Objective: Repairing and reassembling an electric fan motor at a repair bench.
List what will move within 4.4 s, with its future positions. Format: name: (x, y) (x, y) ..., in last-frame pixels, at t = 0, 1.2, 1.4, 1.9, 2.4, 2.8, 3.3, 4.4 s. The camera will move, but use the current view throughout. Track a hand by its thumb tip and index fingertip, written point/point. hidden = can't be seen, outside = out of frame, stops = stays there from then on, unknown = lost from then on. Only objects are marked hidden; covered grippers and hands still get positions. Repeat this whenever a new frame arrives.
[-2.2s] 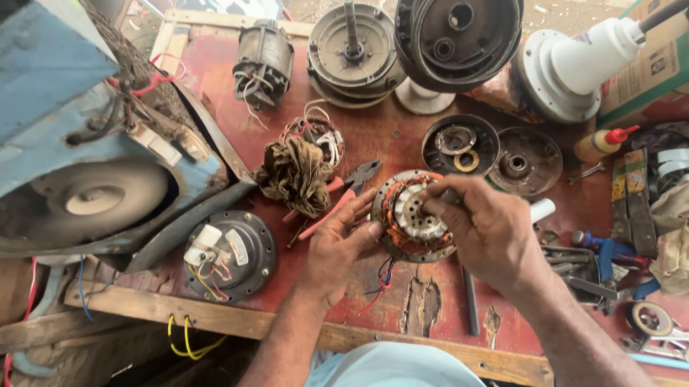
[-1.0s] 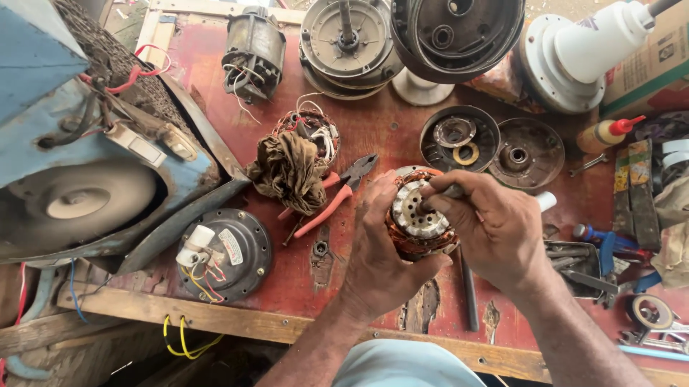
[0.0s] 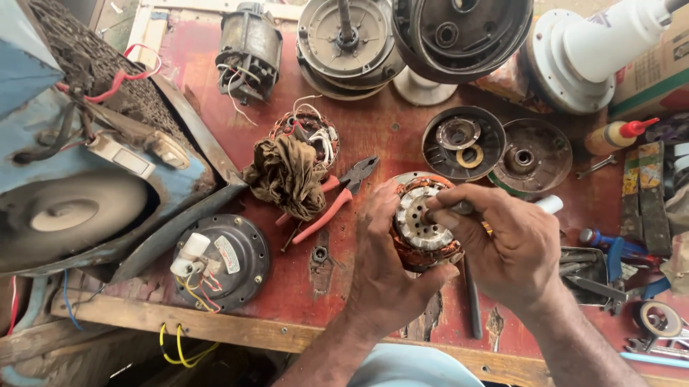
left hand: (461, 270)/(398, 199) (452, 272)/(402, 172) (457, 275)/(405, 179) (454, 255)/(408, 179) (449, 258)/(407, 183) (445, 239)/(405, 181) (447, 248)/(408, 177) (444, 244)/(413, 182)
right hand: (442, 209)/(446, 191) (464, 211)/(466, 195) (454, 208)/(456, 192) (483, 184)/(460, 226) (486, 166)/(471, 217) (449, 177)/(434, 223) (442, 181)/(434, 225) (462, 167)/(451, 215)

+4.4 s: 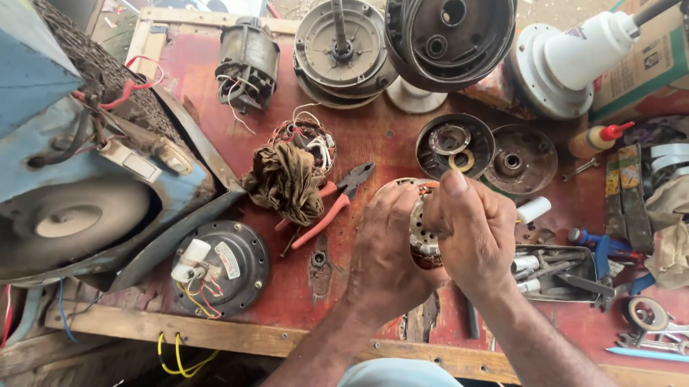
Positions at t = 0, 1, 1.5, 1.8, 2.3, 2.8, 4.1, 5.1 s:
metal rotor with shaft: (430, 225) (429, 227) (427, 229) (433, 229) (428, 233) (435, 230) (426, 232) (446, 211)
copper-wound stator ring: (426, 227) (429, 232) (426, 233) (431, 232) (425, 238) (434, 236) (429, 252) (436, 224)
left hand: (446, 251)/(417, 191) (456, 270)/(417, 191) (456, 269)/(417, 192) (453, 269)/(418, 192) (453, 263)/(423, 197) (457, 272)/(420, 192) (448, 288)/(392, 195) (382, 196)/(392, 176)
right hand: (463, 177)/(453, 222) (479, 172)/(471, 222) (456, 174)/(445, 225) (479, 168)/(477, 218) (442, 178)/(437, 226) (438, 174)/(448, 220) (429, 197)/(413, 179) (534, 191)/(478, 192)

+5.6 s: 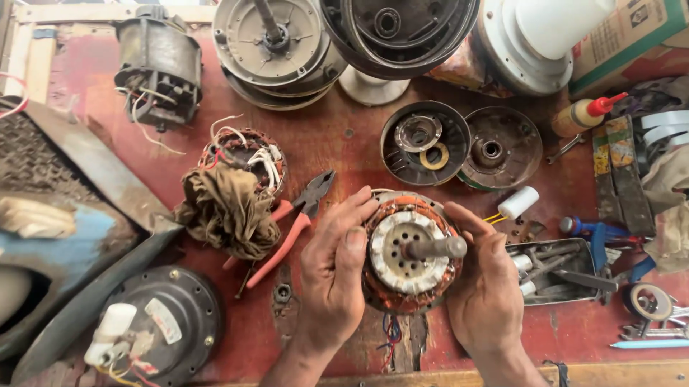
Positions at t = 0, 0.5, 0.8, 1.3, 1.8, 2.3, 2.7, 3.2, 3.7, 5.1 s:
metal rotor with shaft: (409, 252) (409, 252) (409, 252) (402, 277) (397, 278) (395, 283) (394, 283) (398, 285) (395, 282) (403, 283)
copper-wound stator ring: (408, 254) (414, 258) (398, 261) (394, 278) (389, 284) (389, 285) (390, 283) (393, 285) (392, 283) (398, 283)
left hand: (355, 233)/(373, 204) (360, 234)/(386, 208) (425, 346)/(329, 220) (416, 359)/(357, 230) (416, 347)/(358, 233) (412, 348)/(368, 237) (415, 347)/(373, 232) (416, 343)/(375, 238) (416, 340)/(379, 232) (418, 352)/(380, 238)
right hand: (508, 235)/(451, 210) (504, 240)/(454, 221) (571, 275)/(531, 234) (454, 297)/(430, 258) (439, 289)/(427, 274) (422, 290)/(416, 275) (414, 301)/(414, 281) (412, 304)/(410, 285) (404, 303)/(405, 283) (412, 294)/(411, 278)

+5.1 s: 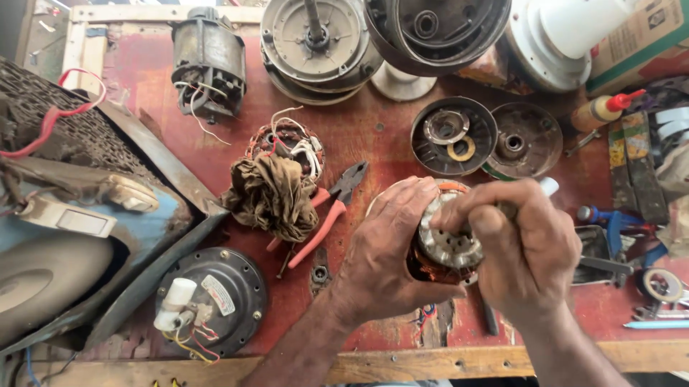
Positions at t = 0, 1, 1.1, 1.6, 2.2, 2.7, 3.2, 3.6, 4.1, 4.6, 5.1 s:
metal rotor with shaft: (451, 230) (524, 309) (529, 314) (521, 273) (483, 294) stops
copper-wound stator ring: (444, 234) (440, 240) (441, 243) (439, 247) (424, 249) (430, 267) (381, 308) (354, 355) (286, 370) outside outside
left hand: (465, 297)/(429, 190) (435, 287)/(395, 185) (402, 250)/(392, 196) (388, 240)/(386, 197) (364, 242)/(389, 200) (340, 331)/(372, 201) outside/(314, 264) unknown

